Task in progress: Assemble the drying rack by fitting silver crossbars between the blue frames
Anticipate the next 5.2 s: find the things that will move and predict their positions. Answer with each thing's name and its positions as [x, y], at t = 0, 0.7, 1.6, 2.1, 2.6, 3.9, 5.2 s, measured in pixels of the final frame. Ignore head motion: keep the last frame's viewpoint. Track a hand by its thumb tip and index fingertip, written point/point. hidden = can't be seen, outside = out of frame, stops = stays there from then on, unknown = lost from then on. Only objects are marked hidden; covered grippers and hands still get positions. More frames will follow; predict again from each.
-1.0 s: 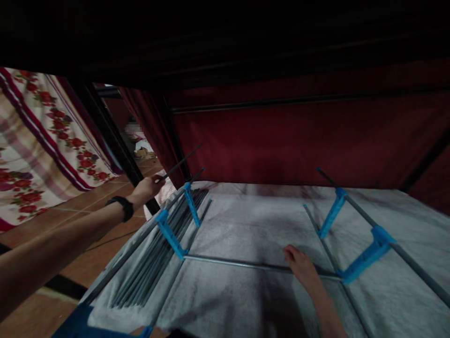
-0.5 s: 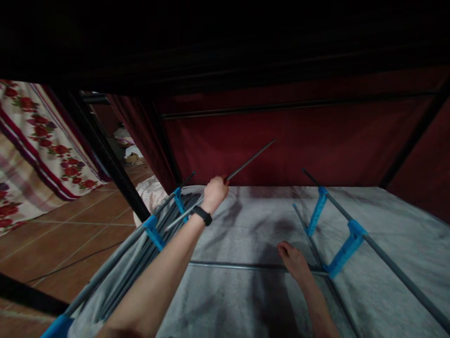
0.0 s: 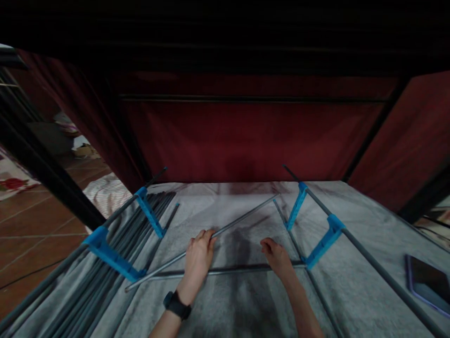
silver crossbar: [207, 239] [217, 238] [222, 246] [213, 242] [212, 244] [223, 248] [234, 243]
rack side frame with blue brackets: [150, 215] [150, 215] [150, 215] [150, 215] [150, 215] [150, 215] [140, 225]
rack side frame with blue brackets: [297, 207] [297, 207] [297, 207] [304, 222] [307, 222] hidden [314, 227]
silver crossbar: [226, 270] [222, 271] [215, 304] [216, 299] stops
left hand: [211, 238]/[214, 234] [215, 243]/[224, 238] [211, 250]/[222, 247] [210, 246]/[220, 244] [212, 247]/[221, 246] [215, 251]/[224, 249] [150, 238]/[148, 234]
right hand: [266, 247]/[260, 248] [243, 269]/[241, 266] [234, 308]/[227, 304] [295, 258]/[299, 259] [299, 253]/[297, 243] unknown

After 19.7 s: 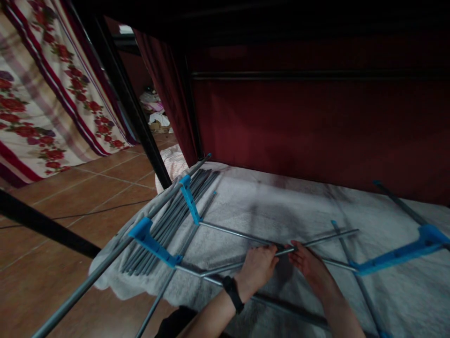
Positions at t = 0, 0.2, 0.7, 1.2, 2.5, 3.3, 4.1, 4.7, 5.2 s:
silver crossbar: [271, 243] [271, 243] [271, 243] [271, 243] [267, 241] [269, 246] [261, 238] stops
silver crossbar: [280, 253] [279, 255] [273, 247] [253, 255] [271, 274] [271, 274] [258, 267] [255, 251] [250, 239]
rack side frame with blue brackets: [394, 256] [394, 256] [394, 256] [394, 256] [395, 254] [397, 258] [402, 253] stops
left hand: [276, 261]/[277, 257] [278, 264]/[276, 257] [241, 248]/[252, 246] [233, 258]/[250, 254] [200, 221]/[199, 218] [198, 223]/[195, 222] [274, 268]/[276, 267] [277, 265]/[283, 260] [276, 246]/[276, 243]
right hand: [296, 245]/[293, 244] [293, 245]/[291, 246] [300, 246]/[298, 245] [350, 268]/[356, 271] [354, 263]/[353, 266] [353, 264]/[367, 279] [365, 259]/[387, 258] [394, 260]/[403, 252] [416, 263]/[412, 251]

